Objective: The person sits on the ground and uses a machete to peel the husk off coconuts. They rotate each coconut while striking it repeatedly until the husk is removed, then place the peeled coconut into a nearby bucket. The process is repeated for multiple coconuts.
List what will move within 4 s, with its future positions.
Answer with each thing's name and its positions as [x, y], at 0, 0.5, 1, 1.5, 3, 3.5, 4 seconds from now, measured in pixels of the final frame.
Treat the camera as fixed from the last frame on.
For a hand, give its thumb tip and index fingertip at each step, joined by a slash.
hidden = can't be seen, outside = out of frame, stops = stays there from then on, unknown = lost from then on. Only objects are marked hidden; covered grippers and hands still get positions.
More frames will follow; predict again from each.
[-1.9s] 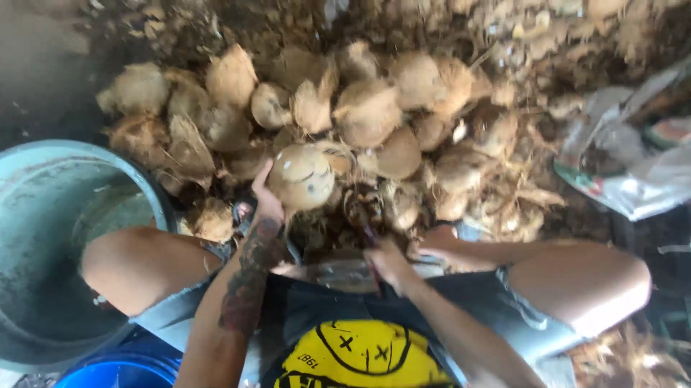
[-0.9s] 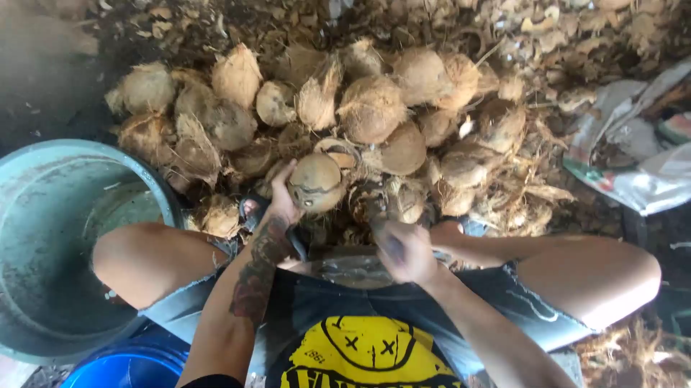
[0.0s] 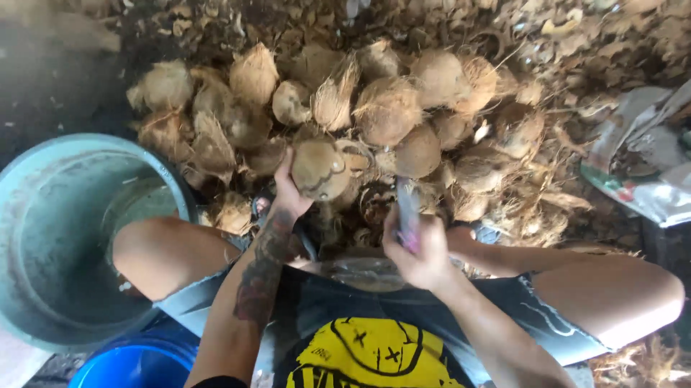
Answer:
machete with curved blade: [407, 210] [376, 208] [369, 213] [454, 274] [380, 207] [376, 217] [432, 163]
shelled coconut with white spots: [318, 169] [324, 171] [318, 170] [317, 181] [314, 172] [332, 182] [330, 175]
left hand: [291, 145]/[312, 144] [297, 148]/[320, 145] [295, 148]/[313, 148] [294, 160]/[312, 160] [277, 144]/[310, 137] [311, 155]/[323, 154] [299, 158]/[321, 150]
right hand: [385, 241]/[383, 245] [373, 250]/[374, 260] [381, 250]/[382, 251] [386, 242]/[384, 225] [386, 255]/[392, 266] [381, 251]/[389, 263] [382, 236]/[386, 235]

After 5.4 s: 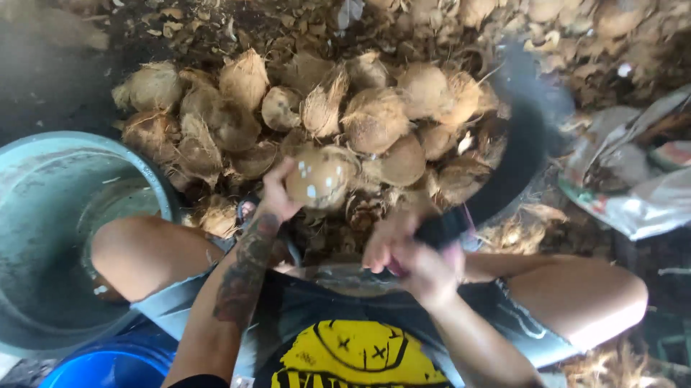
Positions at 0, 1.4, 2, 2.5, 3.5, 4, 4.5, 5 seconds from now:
machete with curved blade: [502, 178] [372, 227] [377, 234] [359, 215] [446, 306] [405, 200] [370, 236] [356, 219]
left hand: [298, 159]/[313, 160] [291, 156]/[310, 155] [290, 150]/[308, 149] [310, 163]/[324, 168] [310, 160]/[324, 165] [295, 153]/[320, 148] [284, 150]/[304, 152] [298, 156]/[313, 159]
right hand: [396, 250]/[405, 248] [373, 261]/[377, 266] [371, 262]/[374, 275] [380, 259]/[381, 266] [382, 252]/[380, 248] [371, 260]/[375, 260] [359, 260]/[360, 270] [368, 258]/[369, 268]

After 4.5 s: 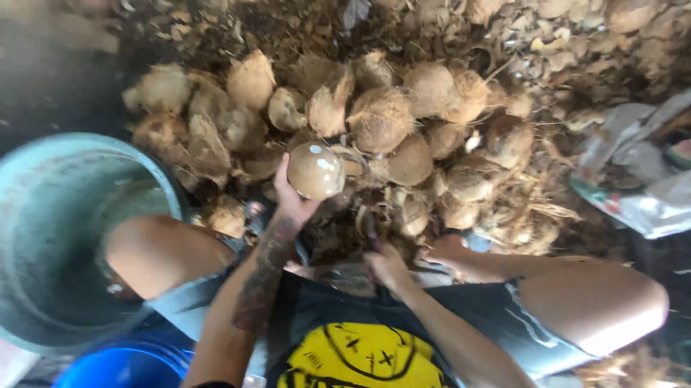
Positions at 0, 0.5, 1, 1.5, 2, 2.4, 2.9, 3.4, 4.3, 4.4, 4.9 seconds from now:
machete with curved blade: [373, 235] [358, 219] [468, 318] [404, 271] [415, 214] [385, 205] [455, 151] [455, 154] hidden hidden hidden
shelled coconut with white spots: [315, 171] [321, 180] [326, 182] [324, 181] [324, 177] [314, 173] [315, 180] [315, 174] [77, 224] [116, 233] [163, 243]
left hand: [284, 152]/[305, 154] [299, 157]/[314, 160] [304, 168]/[316, 168] [296, 161]/[313, 160] [295, 155]/[316, 159] [280, 150]/[312, 155] [289, 157]/[309, 162] [285, 150]/[305, 152] [58, 239]/[77, 250] [112, 259]/[120, 268] [148, 283]/[155, 287]
right hand: [363, 260]/[364, 270] [371, 257]/[372, 267] [379, 259]/[377, 264] [368, 263]/[368, 269] [382, 254]/[379, 255] [378, 247]/[380, 254] [428, 177]/[438, 178] [413, 178]/[417, 176] [94, 235]/[68, 212] [136, 250]/[103, 216] [178, 258]/[156, 237]

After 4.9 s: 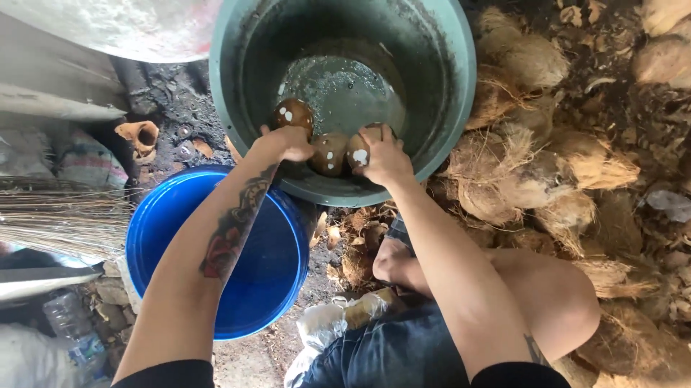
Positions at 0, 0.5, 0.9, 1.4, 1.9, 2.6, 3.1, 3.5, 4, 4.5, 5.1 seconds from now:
fibrous brown coconut: [404, 187] [404, 187] [435, 193] [486, 203] [558, 217] [618, 374] [503, 348] [497, 340] [504, 348] [522, 374] [489, 358]
left hand: [310, 146]/[300, 145] [364, 159]/[357, 156] [402, 196]/[423, 171] [407, 179]/[410, 173] [586, 225]/[593, 220] outside/[686, 386] outside/[560, 362] outside/[548, 357] outside/[558, 376] outside outside/[553, 370]
right hand: [353, 170]/[360, 131] [441, 120]/[441, 112] [593, 162]/[591, 158] [655, 256]/[647, 249] [612, 284]/[670, 236] outside outside [559, 387]/outside [572, 385]/[576, 385] outside outside

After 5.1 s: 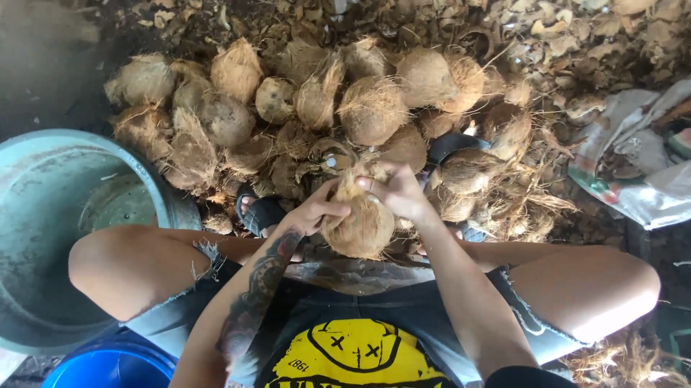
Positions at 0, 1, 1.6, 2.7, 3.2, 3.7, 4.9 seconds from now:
fibrous brown coconut: [357, 219] [358, 221] [367, 202] [354, 210] [347, 223] [284, 190] [303, 168]
left hand: [354, 208]/[362, 180] [341, 210]/[370, 183] [378, 219]/[364, 173] [345, 209]/[358, 176] [355, 230]/[362, 198] [298, 186]/[322, 155] [269, 148]/[297, 142]
right hand: [356, 179]/[362, 181] [482, 144]/[466, 142] [396, 161]/[411, 152] [582, 170]/[542, 150] [346, 194]/[354, 184] [528, 129]/[535, 129] [421, 186]/[431, 171]

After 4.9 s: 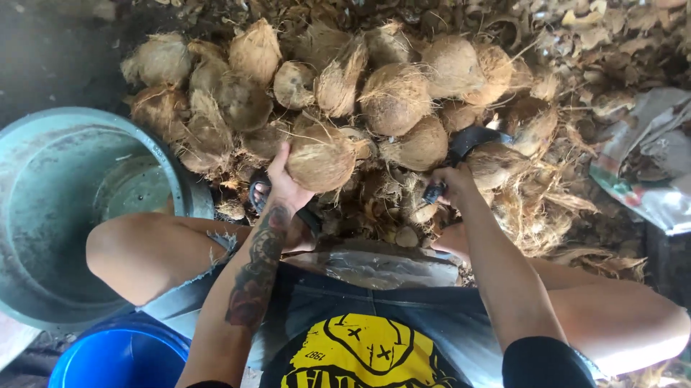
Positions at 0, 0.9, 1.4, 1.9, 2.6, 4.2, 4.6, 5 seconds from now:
machete with curved blade: [460, 148] [384, 222] [376, 221] [380, 227] [382, 199] [382, 234] [442, 270] [420, 231]
fibrous brown coconut: [320, 157] [331, 166] [332, 172] [329, 168] [331, 169] [325, 167] [324, 165] [329, 172]
left hand: [287, 135]/[315, 131] [309, 143]/[330, 143] [318, 149]/[330, 147] [307, 142]/[325, 140] [306, 143]/[327, 143] [298, 142]/[322, 143] [297, 144]/[324, 144] [304, 148]/[324, 152]
right hand: [435, 181]/[446, 166] [377, 255]/[377, 256] [375, 259]/[377, 261] [370, 261]/[373, 263] [382, 256]/[381, 265] [379, 252]/[374, 255] [379, 247]/[377, 249] [388, 266]/[386, 282]

